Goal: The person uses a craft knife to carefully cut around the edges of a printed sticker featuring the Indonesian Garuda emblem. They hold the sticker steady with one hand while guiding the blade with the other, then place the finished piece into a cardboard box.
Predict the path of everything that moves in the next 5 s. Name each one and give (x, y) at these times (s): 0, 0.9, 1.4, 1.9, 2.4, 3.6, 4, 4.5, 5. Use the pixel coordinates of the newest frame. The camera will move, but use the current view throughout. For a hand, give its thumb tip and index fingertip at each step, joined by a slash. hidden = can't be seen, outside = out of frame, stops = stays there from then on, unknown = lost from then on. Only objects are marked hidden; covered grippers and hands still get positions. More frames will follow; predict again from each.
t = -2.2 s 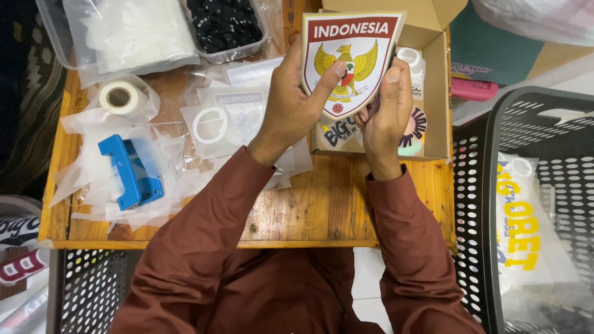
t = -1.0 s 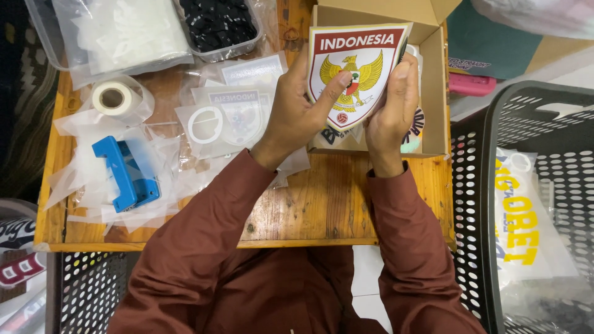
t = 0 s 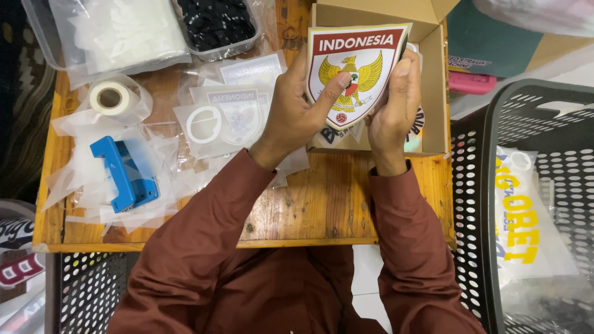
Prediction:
Indonesia Garuda shield sticker: (354, 75) (351, 70) (358, 79) (359, 82) (359, 82) (359, 84) (359, 82) (333, 64) (339, 71)
thread snips with black blades: hidden (395, 68) (405, 62) (407, 63) (408, 63) (408, 62) (408, 63) (398, 70) (410, 63)
left hand: (349, 78)/(345, 47) (346, 71)/(341, 47) (354, 81)/(352, 50) (356, 84)/(356, 53) (355, 85)/(355, 54) (356, 87)/(356, 56) (356, 87)/(355, 57) (334, 67)/(324, 34) (336, 76)/(331, 43)
right hand: (400, 67)/(383, 60) (405, 58)/(379, 54) (415, 61)/(398, 41) (416, 60)/(402, 41) (416, 62)/(403, 41) (417, 62)/(404, 42) (416, 61)/(404, 43) (417, 61)/(389, 46) (400, 58)/(387, 51)

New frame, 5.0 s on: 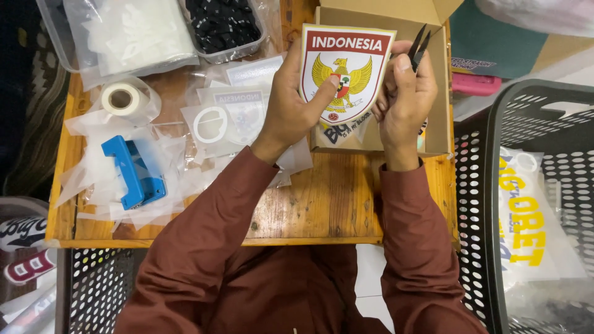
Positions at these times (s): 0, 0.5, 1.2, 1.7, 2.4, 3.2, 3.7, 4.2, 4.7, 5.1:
Indonesia Garuda shield sticker: (343, 72) (346, 74) (337, 62) (333, 46) (331, 47) stops
thread snips with black blades: (411, 65) (407, 68) (407, 64) (396, 70) (382, 74) stops
left hand: (339, 77)/(334, 46) (342, 79)/(336, 52) (330, 66)/(325, 38) (336, 68)/(317, 43) (338, 67)/(324, 44) (339, 69)/(330, 49) (339, 69)/(334, 56) (340, 70)/(334, 59) (339, 70)/(334, 59) (338, 69)/(331, 55)
right hand: (402, 60)/(389, 53) (397, 60)/(387, 57) (400, 54)/(389, 55) (412, 58)/(381, 50) (393, 62)/(374, 58) (388, 62)/(370, 58) (391, 62)/(373, 56) stops

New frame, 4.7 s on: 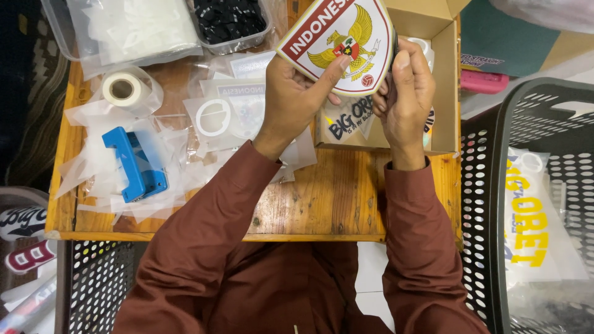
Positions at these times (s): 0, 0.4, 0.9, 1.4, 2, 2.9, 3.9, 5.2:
Indonesia Garuda shield sticker: (342, 44) (342, 44) (342, 44) (342, 45) (345, 47) (348, 51) stops
thread snips with black blades: (393, 72) (392, 73) (392, 73) (391, 74) (396, 72) (402, 67) (411, 66) (413, 66)
left hand: (348, 63)/(343, 52) (347, 63)/(340, 47) (348, 63)/(341, 46) (347, 65)/(340, 46) (351, 68)/(343, 49) (354, 72)/(347, 54) (352, 71)/(336, 39) (355, 75)/(339, 41)
right hand: (401, 56)/(383, 47) (401, 57)/(384, 48) (400, 58)/(382, 49) (400, 56)/(380, 48) (403, 57)/(383, 51) (411, 55)/(392, 47) (433, 52)/(391, 49) (449, 54)/(395, 52)

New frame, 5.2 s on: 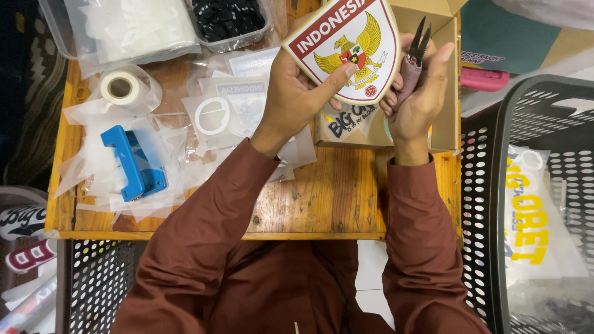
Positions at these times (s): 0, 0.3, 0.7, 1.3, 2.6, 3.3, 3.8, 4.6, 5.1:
Indonesia Garuda shield sticker: (348, 50) (331, 33) (325, 31) (330, 38) (328, 39) (327, 39) (329, 39) (321, 46) (321, 47)
thread snips with black blades: (413, 63) (400, 63) (379, 72) (382, 72) (380, 72) (380, 72) (381, 72) (375, 75) (375, 75)
left hand: (354, 72)/(338, 37) (342, 55)/(324, 36) (336, 52)/(303, 15) (341, 61)/(328, 41) (339, 63)/(306, 34) (338, 62)/(311, 35) (339, 63)/(320, 39) (355, 69)/(348, 54) (354, 68)/(350, 56)
right hand: (449, 51)/(394, 48) (417, 53)/(381, 50) (388, 57)/(361, 63) (390, 56)/(369, 69) (388, 58)/(364, 62) (389, 57)/(367, 70) (389, 56)/(370, 72) (384, 60)/(362, 74) (383, 61)/(357, 64)

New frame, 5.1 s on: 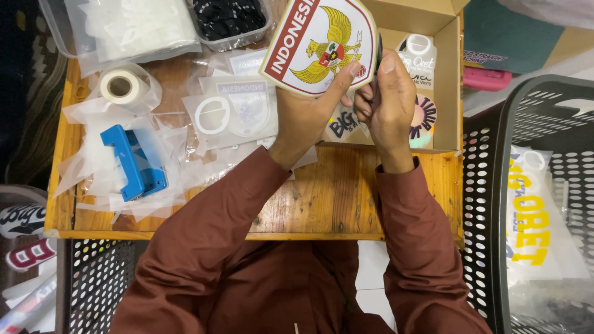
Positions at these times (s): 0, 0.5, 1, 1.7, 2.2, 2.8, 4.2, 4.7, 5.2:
Indonesia Garuda shield sticker: (323, 46) (322, 47) (322, 48) (323, 49) (328, 50) (328, 50) (332, 51) stops
thread snips with black blades: (377, 75) (376, 75) (376, 75) (379, 72) (383, 69) (384, 69) stops
left hand: (357, 68)/(352, 56) (358, 69)/(348, 51) (357, 71)/(345, 49) (359, 72)/(351, 52) (362, 76)/(352, 55) (362, 75)/(353, 57) (366, 77)/(357, 56) (366, 79)/(356, 53) (367, 82)/(357, 55)
right hand: (386, 61)/(359, 64) (385, 60)/(362, 71) (384, 63)/(360, 61) (387, 60)/(361, 63) (390, 61)/(366, 68) (391, 62)/(367, 65) stops

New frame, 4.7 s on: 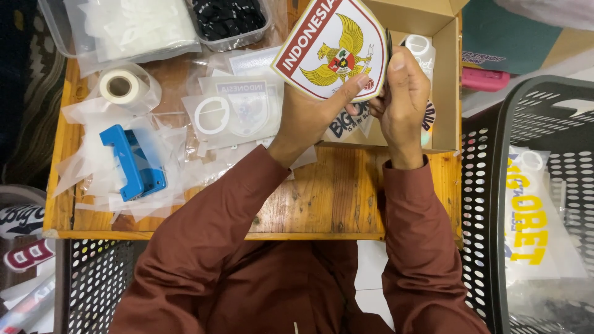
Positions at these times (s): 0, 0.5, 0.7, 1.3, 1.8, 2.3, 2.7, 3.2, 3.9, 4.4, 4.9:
Indonesia Garuda shield sticker: (334, 51) (335, 51) (335, 51) (337, 52) (339, 53) (341, 55) (342, 56) (342, 57) (344, 57) (347, 59) (349, 59)
thread snips with black blades: (387, 70) (388, 69) (388, 69) (390, 70) (391, 71) (393, 71) (394, 71) (395, 71) (396, 70) (398, 70) (422, 59)
left hand: (366, 79)/(356, 53) (367, 82)/(357, 55) (367, 81)/(356, 56) (367, 84)/(359, 56) (367, 86)/(358, 56) (369, 87)/(360, 55) (370, 88)/(363, 59) (369, 90)/(361, 58) (370, 91)/(362, 62) stops
right hand: (395, 58)/(370, 68) (396, 57)/(371, 65) (395, 58)/(370, 63) (397, 57)/(376, 70) (398, 58)/(375, 67) (400, 58)/(375, 62) (401, 58)/(378, 65) (401, 58)/(379, 69) (403, 58)/(378, 62) (404, 57)/(381, 69) (447, 49)/(403, 45)

